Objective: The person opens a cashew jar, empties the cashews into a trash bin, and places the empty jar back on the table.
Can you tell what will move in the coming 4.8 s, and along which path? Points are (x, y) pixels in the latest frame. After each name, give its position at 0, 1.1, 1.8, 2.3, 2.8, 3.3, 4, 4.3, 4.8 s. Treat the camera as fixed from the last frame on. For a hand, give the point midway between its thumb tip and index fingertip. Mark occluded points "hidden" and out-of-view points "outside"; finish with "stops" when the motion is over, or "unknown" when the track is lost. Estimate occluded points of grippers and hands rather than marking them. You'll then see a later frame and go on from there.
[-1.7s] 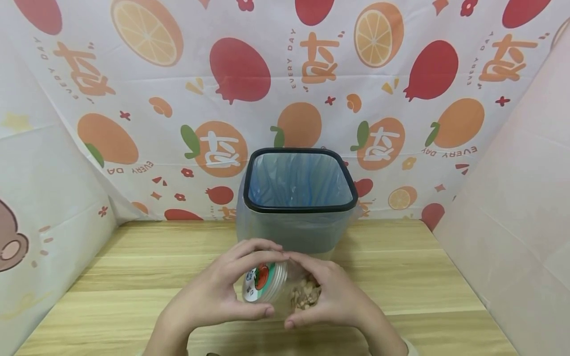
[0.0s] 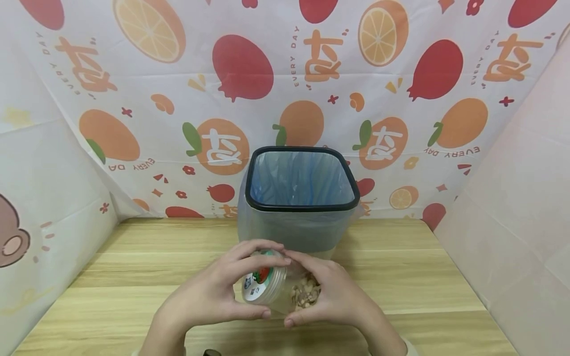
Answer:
clear plastic jar: (294, 287) (290, 280) (290, 279) (290, 278) stops
round jar lid with white liner: (261, 278) (235, 257) (233, 244) (225, 232) (217, 246) (199, 252) (190, 260) (188, 264) (185, 273)
left hand: (265, 292) (233, 258) (213, 259) (210, 223) (213, 245) (198, 251) (186, 262) (182, 267) (180, 273)
right hand: (268, 288) (272, 281) (273, 280) (274, 279) stops

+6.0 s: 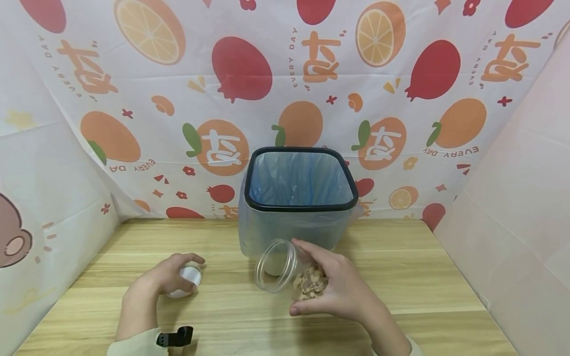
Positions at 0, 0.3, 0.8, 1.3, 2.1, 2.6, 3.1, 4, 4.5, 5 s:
clear plastic jar: (291, 274) (292, 273) (296, 271) (299, 266) (364, 215) (368, 190) (365, 175) (357, 166) (349, 164) (343, 165)
bunch of cashews: (310, 282) (311, 281) (313, 280) (315, 275) (378, 230) (382, 206) (382, 187) (374, 176) (364, 172) (355, 174)
left hand: (183, 276) (193, 246) (221, 218) (261, 213) stops
right hand: (275, 276) (277, 275) (279, 273) (285, 267) (347, 222) (353, 191) (348, 177) (340, 168) (331, 167) (324, 167)

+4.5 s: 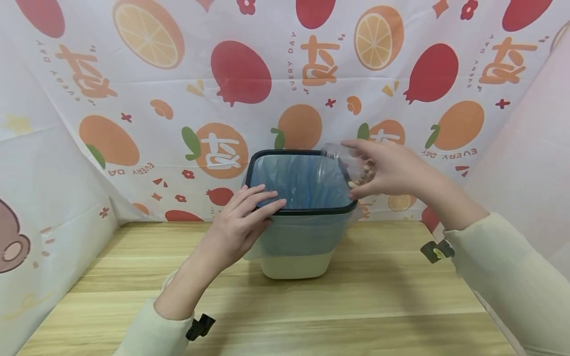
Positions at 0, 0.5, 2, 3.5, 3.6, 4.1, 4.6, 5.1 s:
clear plastic jar: (348, 167) (342, 168) (337, 165) (333, 164) (333, 164) (332, 164) (330, 163) (327, 163)
bunch of cashews: (363, 175) (354, 177) (340, 175) (335, 177) (334, 177) (328, 180) (331, 178) (330, 175)
right hand: (330, 170) (324, 170) (322, 168) (320, 165) (320, 165) (319, 164) (315, 164) (311, 161)

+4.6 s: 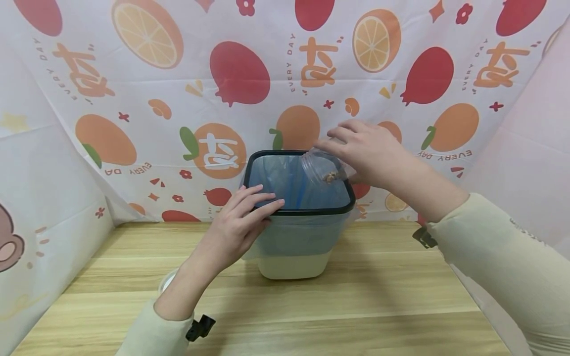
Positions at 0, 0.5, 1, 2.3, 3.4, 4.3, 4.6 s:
clear plastic jar: (329, 163) (326, 163) (324, 162) (346, 158) (380, 168) (393, 220) (388, 233)
right hand: (314, 164) (310, 161) (309, 155) (330, 160) (362, 164) (377, 217) (372, 230)

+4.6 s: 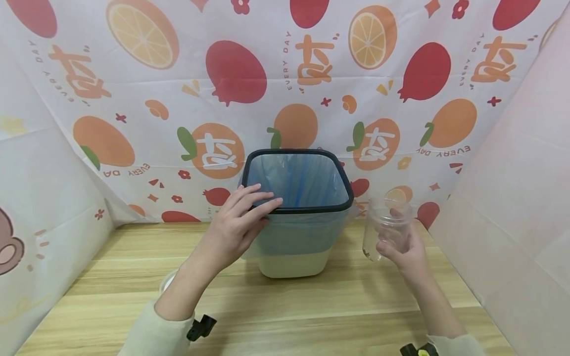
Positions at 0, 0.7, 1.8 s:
clear plastic jar: (387, 230) (379, 241) (367, 261)
right hand: (371, 228) (365, 240) (352, 255)

